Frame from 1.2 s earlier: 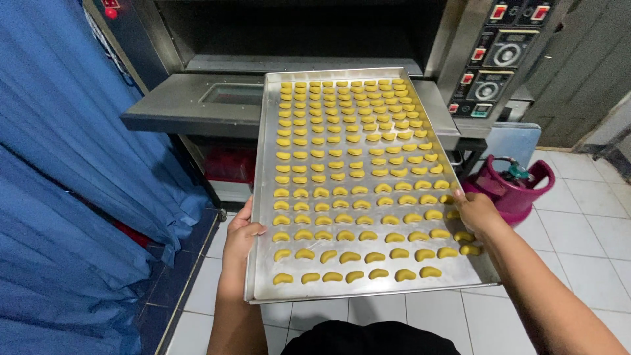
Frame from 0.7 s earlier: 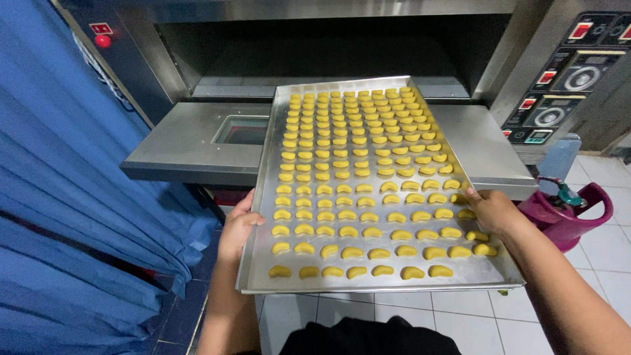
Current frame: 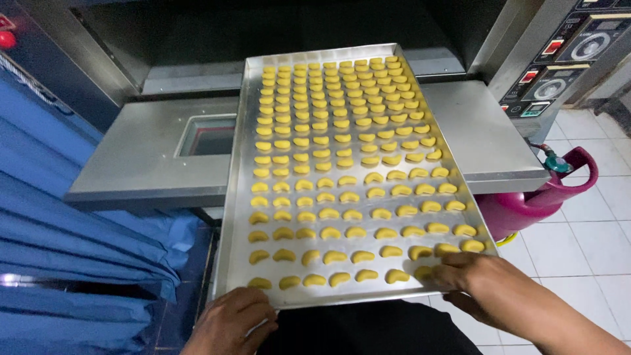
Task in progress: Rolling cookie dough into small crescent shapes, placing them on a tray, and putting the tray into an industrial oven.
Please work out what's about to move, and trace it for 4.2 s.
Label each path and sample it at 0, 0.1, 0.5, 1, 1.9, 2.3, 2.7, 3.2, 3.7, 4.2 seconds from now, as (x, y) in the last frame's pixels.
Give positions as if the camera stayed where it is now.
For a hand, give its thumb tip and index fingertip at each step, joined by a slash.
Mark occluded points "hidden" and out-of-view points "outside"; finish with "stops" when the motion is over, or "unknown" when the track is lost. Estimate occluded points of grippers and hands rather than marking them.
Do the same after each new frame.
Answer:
metal baking tray of crescent cookies: (343, 163) (344, 158) (302, 159) (271, 68) (256, 46) (186, 4) (186, 4) (186, 4) (186, 4) hidden
steel oven door with window and black handle: (227, 143) (227, 143) (227, 143) (227, 143) (227, 143) (227, 143) (227, 143) (240, 107) (140, 148) (145, 11)
left hand: (272, 332)/(270, 324) (291, 320)/(287, 311) (309, 261)/(310, 253) (278, 138)/(285, 127) (274, 108)/(279, 108) (278, 122)/(274, 111) (302, 251)/(305, 229) (287, 175)/(285, 170) (234, 197)/(230, 173) (107, 8)/outside
right hand: (447, 305)/(434, 292) (441, 289)/(417, 275) (366, 246)/(345, 236) (336, 124)/(319, 118) (327, 97)/(327, 99) (294, 124)/(288, 119) (336, 231)/(316, 225) (325, 150)/(321, 134) (340, 175)/(322, 151) (284, 5)/outside

